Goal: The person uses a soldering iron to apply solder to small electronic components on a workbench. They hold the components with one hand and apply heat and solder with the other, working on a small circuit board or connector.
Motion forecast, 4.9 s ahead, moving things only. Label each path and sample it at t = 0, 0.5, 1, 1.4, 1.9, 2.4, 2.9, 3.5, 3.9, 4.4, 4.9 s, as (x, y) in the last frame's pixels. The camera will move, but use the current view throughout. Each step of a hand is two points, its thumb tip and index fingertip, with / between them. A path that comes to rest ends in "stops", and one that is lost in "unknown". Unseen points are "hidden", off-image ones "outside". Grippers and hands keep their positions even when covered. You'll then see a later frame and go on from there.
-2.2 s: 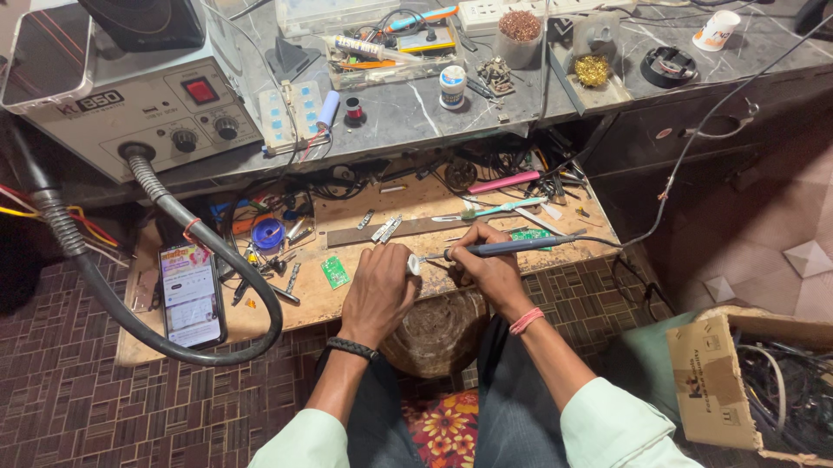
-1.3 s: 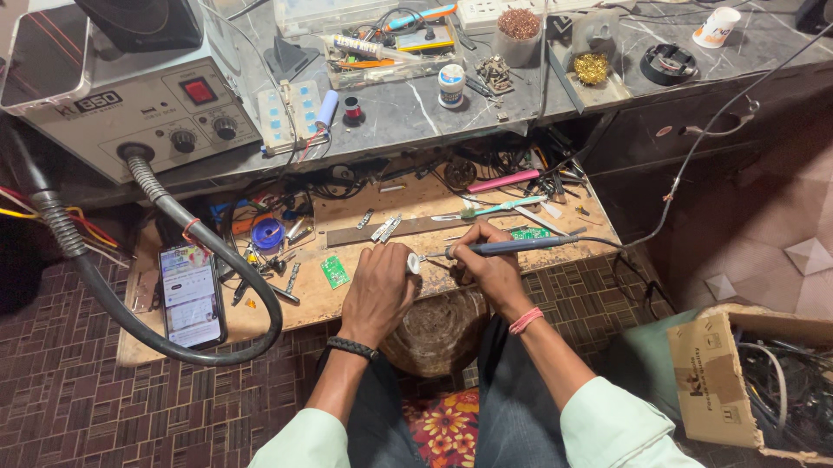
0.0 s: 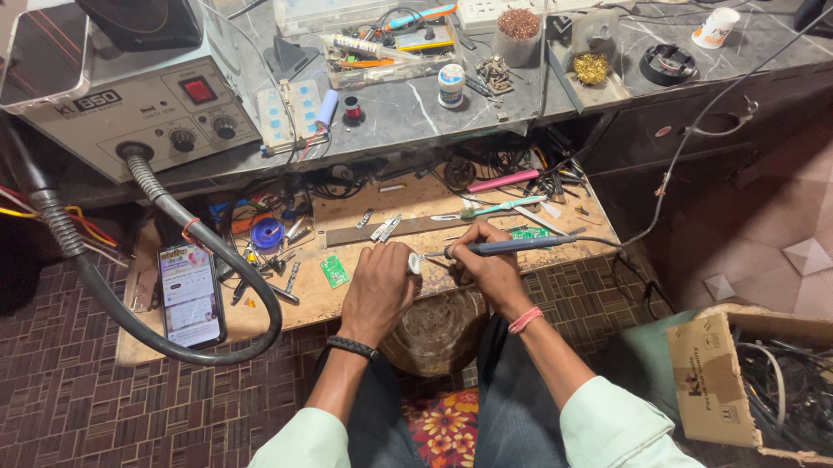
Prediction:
white round-capped component with small circuit board: (414, 263) (412, 262) (401, 256) (401, 262) (402, 263) (402, 263) (402, 260) (403, 256) (408, 249) (428, 246) (397, 233)
left hand: (407, 276)/(404, 261) (409, 275)/(406, 257) (411, 266)/(397, 248) (413, 264)/(406, 258) (414, 265)/(408, 261) (414, 265)/(407, 256) (409, 276)/(397, 252) (401, 276)/(396, 252) (404, 265)/(401, 244) (429, 265)/(426, 237) (401, 246)/(397, 236)
right hand: (453, 248)/(460, 252) (453, 246)/(459, 250) (453, 243)/(459, 248) (453, 244)/(460, 248) (454, 246)/(459, 250) (453, 247)/(459, 252) (454, 246)/(459, 250) (456, 240)/(459, 245) (447, 235)/(441, 229) stops

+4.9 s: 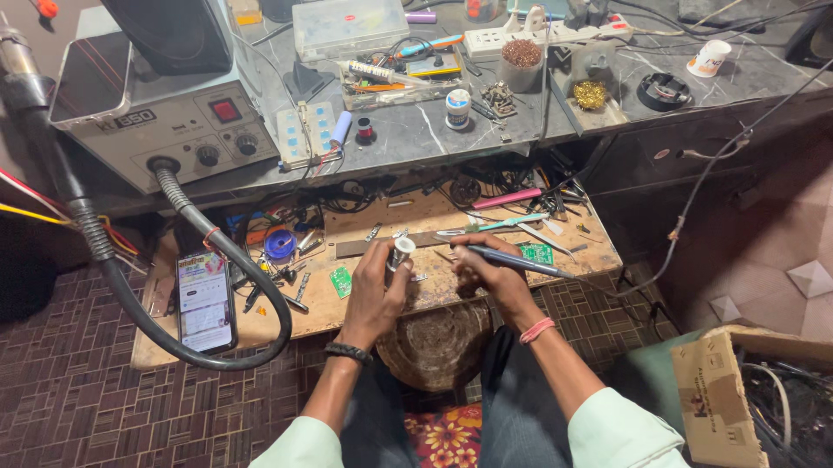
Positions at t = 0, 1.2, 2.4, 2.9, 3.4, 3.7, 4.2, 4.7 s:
white round-capped component with small circuit board: (404, 247) (402, 260) (409, 266) stops
left hand: (407, 260)/(403, 250) (406, 271)/(396, 255) (406, 281)/(396, 268) stops
right hand: (460, 253)/(452, 243) (450, 265)/(460, 261) (448, 267)/(455, 265) stops

